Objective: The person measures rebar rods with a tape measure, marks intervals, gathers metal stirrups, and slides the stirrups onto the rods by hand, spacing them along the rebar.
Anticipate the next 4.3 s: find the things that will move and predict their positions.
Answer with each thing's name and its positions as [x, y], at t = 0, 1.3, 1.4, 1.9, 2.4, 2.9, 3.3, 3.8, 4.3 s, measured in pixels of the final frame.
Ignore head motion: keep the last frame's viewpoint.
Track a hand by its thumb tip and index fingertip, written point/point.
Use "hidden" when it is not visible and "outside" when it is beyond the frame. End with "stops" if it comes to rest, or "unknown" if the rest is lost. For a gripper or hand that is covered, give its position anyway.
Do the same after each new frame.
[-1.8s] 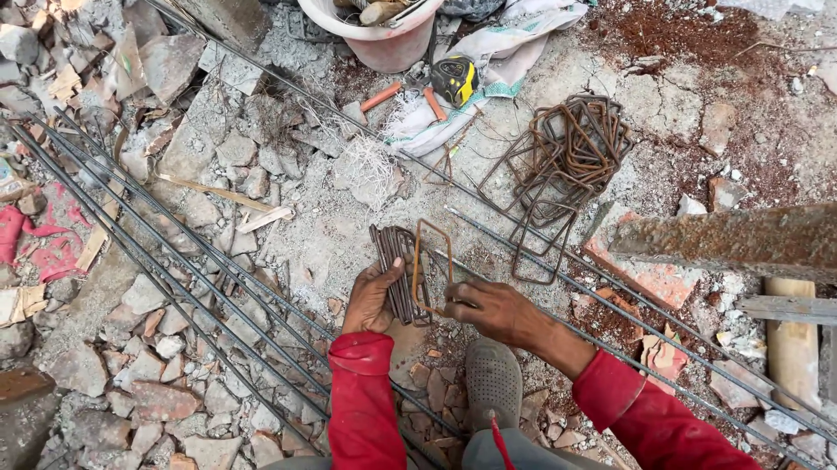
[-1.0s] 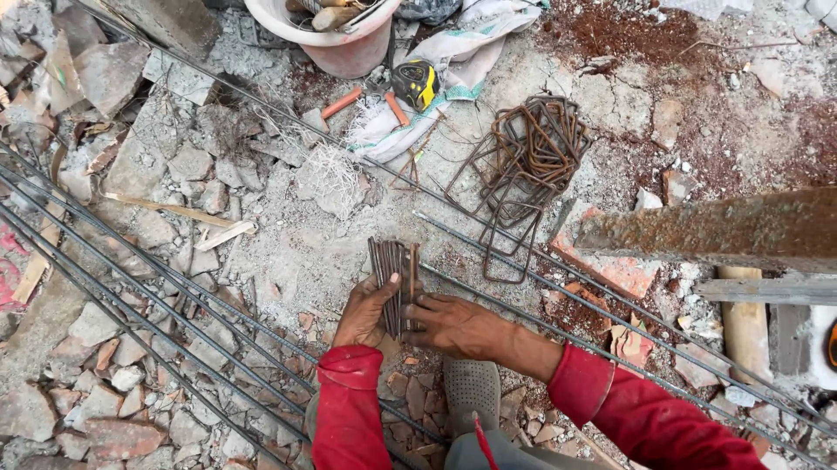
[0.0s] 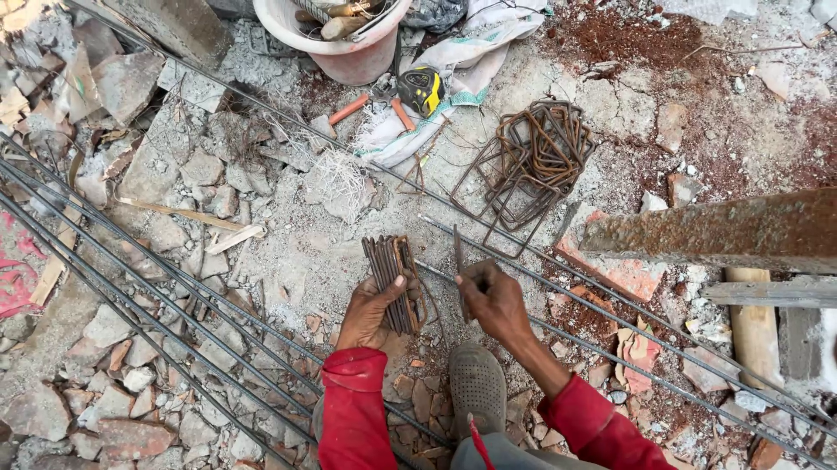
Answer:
bundle of rusty stirrups: [394, 283] [397, 284] [397, 288] [386, 292] [398, 294] [394, 289] [374, 284] [374, 282] [379, 288]
rusty rectangular stirrup: [514, 219] [515, 208] [516, 211] [434, 321] [432, 328] hidden hidden hidden hidden
rusty rectangular stirrup: [487, 184] [487, 184] [487, 184] [487, 184] [487, 184] [479, 182] [492, 186] [390, 263] hidden
left hand: [400, 281]/[402, 274] [402, 282]/[396, 274] [399, 281]/[396, 271] [384, 280]/[384, 278] [399, 283]/[397, 278] [405, 296]/[402, 287] [386, 283]/[380, 275] [386, 280]/[380, 272] [377, 276]/[376, 270]
right hand: [461, 280]/[462, 284] [495, 229]/[493, 232] [497, 231]/[495, 233] [477, 295]/[453, 298] [469, 294]/[450, 299] [492, 212]/[490, 211] [493, 213]/[499, 225] [405, 301]/[408, 296] [423, 295]/[416, 287]

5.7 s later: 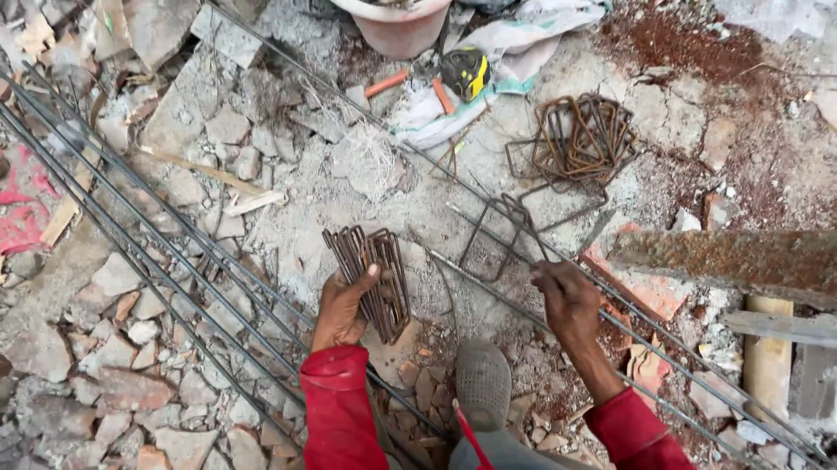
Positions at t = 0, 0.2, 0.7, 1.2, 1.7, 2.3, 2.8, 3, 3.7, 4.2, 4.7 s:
bundle of rusty stirrups: [371, 279] [386, 279] [386, 279] [397, 275] [392, 277] [391, 279] [388, 276] [390, 276] stops
rusty rectangular stirrup: [532, 239] [544, 227] [437, 279] hidden hidden hidden hidden hidden hidden hidden hidden
rusty rectangular stirrup: [492, 240] [492, 240] [492, 240] [492, 240] [492, 235] [456, 281] [428, 279] [429, 280] hidden hidden hidden
rusty rectangular stirrup: [564, 204] [564, 204] [564, 204] [564, 204] [564, 204] [564, 204] [564, 204] [564, 204] [554, 199] [512, 261] [434, 275]
left hand: [373, 265]/[375, 264] [379, 262]/[380, 257] [379, 263]/[379, 258] [387, 265]/[392, 257] [390, 264]/[391, 256] [398, 263]/[394, 258] [381, 257]/[387, 252] [385, 261]/[390, 254] [404, 272]/[397, 261] [403, 265]/[402, 257] [412, 263]/[398, 256]
right hand: [542, 268]/[536, 266] [554, 265]/[545, 266] [466, 322]/[463, 317] [456, 320]/[447, 318] [512, 207]/[512, 205] [445, 266]/[443, 250] [452, 320]/[451, 311] [448, 314]/[450, 312] [520, 226]/[529, 221] [540, 205]/[530, 215] [447, 243]/[444, 232]

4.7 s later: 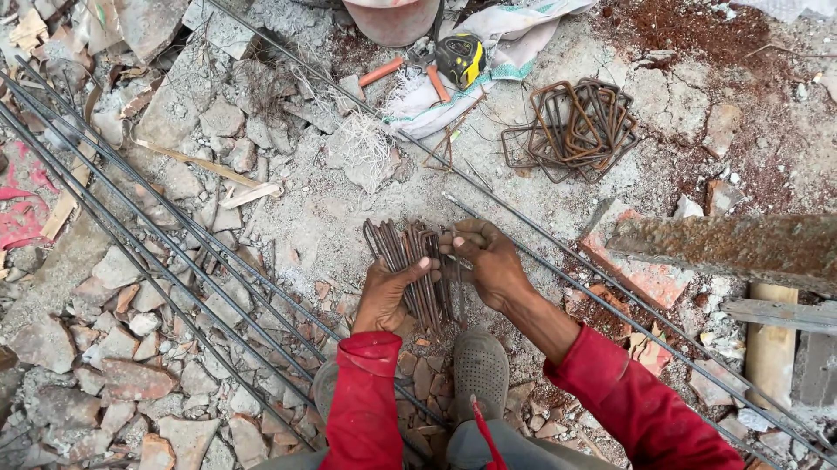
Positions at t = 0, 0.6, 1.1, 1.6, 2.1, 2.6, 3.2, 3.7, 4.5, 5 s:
bundle of rusty stirrups: [407, 272] [415, 273] [406, 272] [396, 261] [387, 256] [391, 249] [392, 257] [388, 260] [383, 257] [375, 246]
rusty rectangular stirrup: hidden hidden [579, 119] [521, 156] [420, 246] [422, 243] hidden hidden hidden hidden
rusty rectangular stirrup: hidden hidden hidden hidden hidden hidden [594, 117] [598, 108] [488, 241] [459, 226]
left hand: [424, 260]/[407, 252] [438, 270]/[418, 263] [419, 262]/[408, 248] [400, 249]/[383, 240] [396, 249]/[384, 234] [405, 248]/[387, 235] [398, 251]/[384, 235] [394, 248]/[374, 241] [393, 247]/[370, 234] [386, 238]/[361, 233]
right hand: [459, 238]/[455, 227] [443, 250]/[441, 235] [585, 128]/[585, 127] [538, 200]/[540, 197] [434, 279]/[436, 281] [430, 282]/[432, 286] [609, 125]/[604, 132] [616, 134]/[616, 134] [506, 192]/[516, 185] [477, 248]/[474, 251]

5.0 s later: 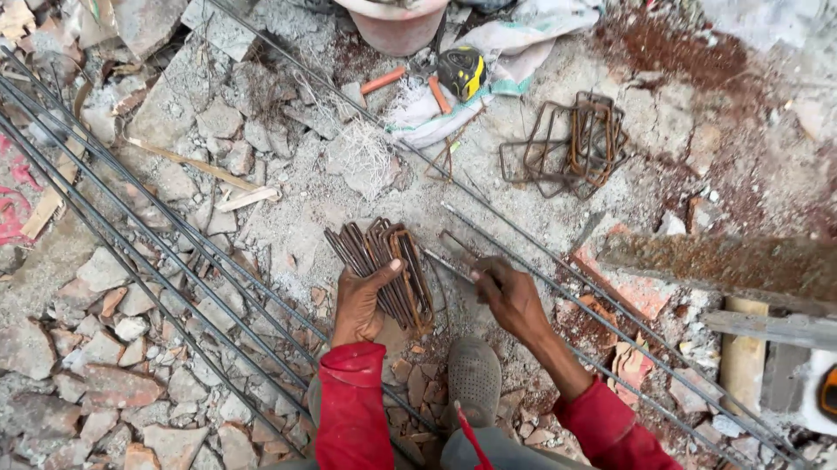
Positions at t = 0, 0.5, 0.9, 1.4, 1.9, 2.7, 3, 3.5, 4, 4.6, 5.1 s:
bundle of rusty stirrups: [385, 274] [353, 278] outside hidden outside outside outside outside outside outside outside
rusty rectangular stirrup: [464, 256] [395, 264] hidden hidden hidden hidden hidden hidden hidden hidden hidden
left hand: [398, 268]/[368, 258] [378, 269]/[371, 267] outside unknown
right hand: [482, 279]/[478, 280] [390, 301]/[406, 277] outside unknown

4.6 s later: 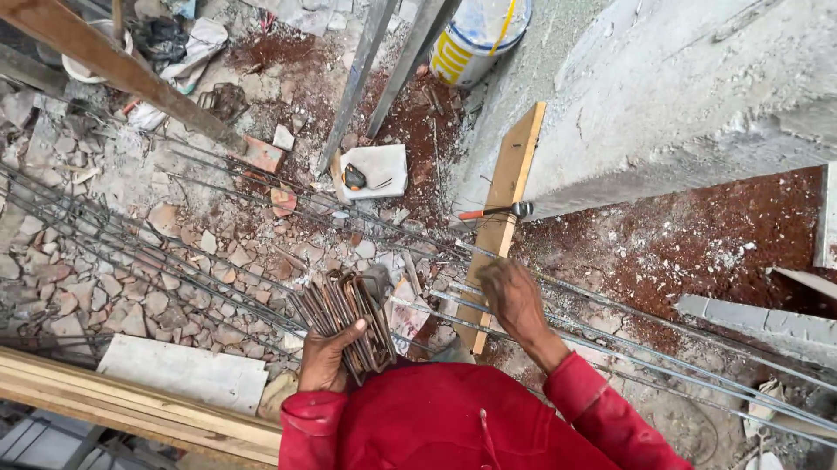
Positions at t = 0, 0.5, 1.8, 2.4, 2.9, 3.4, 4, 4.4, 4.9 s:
bundle of rusty stirrups: [343, 322] [362, 311] [385, 287] [407, 266] [419, 276] [444, 289] [446, 306] [515, 322] [550, 311]
set of long steel rebar rods: [634, 342] [648, 349] [639, 344] [650, 347] [641, 356] [658, 359] [663, 362] [655, 369] [651, 346]
left hand: [359, 326]/[350, 308] [383, 318]/[370, 302] [412, 296]/[404, 281] [437, 280]/[390, 257] [443, 289]/[433, 267] [465, 303]/[447, 271] [465, 314]/[460, 289] [534, 331]/[528, 300] [572, 325]/[554, 298]
right hand: [483, 281]/[482, 274] [504, 315]/[500, 303] [494, 316]/[489, 304] [551, 333]/[541, 328] [606, 334]/[591, 300] [646, 333]/[629, 291] [638, 330]/[622, 291] [640, 338]/[630, 302] [609, 309]/[604, 283]

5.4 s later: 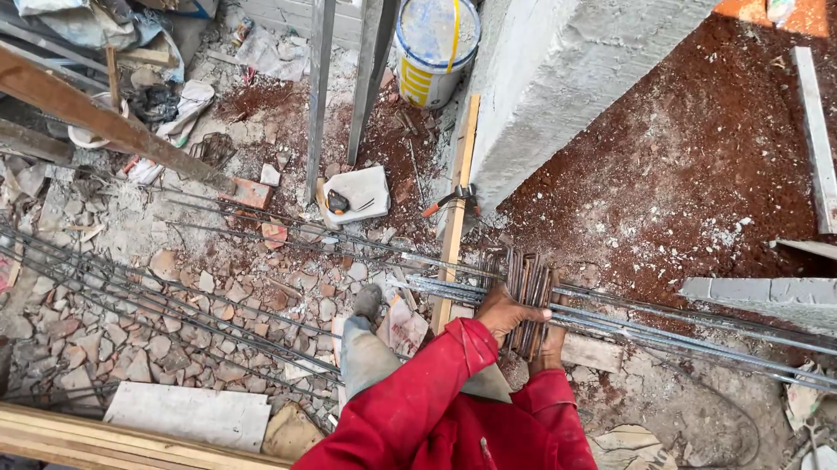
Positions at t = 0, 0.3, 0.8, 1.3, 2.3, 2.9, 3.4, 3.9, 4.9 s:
bundle of rusty stirrups: [526, 302] [525, 304] [516, 319] [506, 315] [496, 288] [495, 273] stops
set of long steel rebar rods: [615, 322] [614, 321] [593, 323] [607, 315] [634, 315] [608, 285] stops
left hand: [546, 313]/[540, 299] [547, 311]/[534, 300] [539, 326]/[525, 305] [537, 324]/[524, 309] [518, 302]/[510, 283] [515, 282]/[506, 268] [496, 271]/[497, 267] [471, 274]/[459, 261] [462, 277]/[463, 272]
right hand: [571, 293]/[556, 274] [538, 326]/[522, 325] [454, 256]/[448, 239] [436, 265]/[438, 266] [564, 321]/[567, 309] [542, 308]/[541, 287] [508, 289]/[517, 263] [501, 290]/[525, 260] [477, 275]/[486, 239]

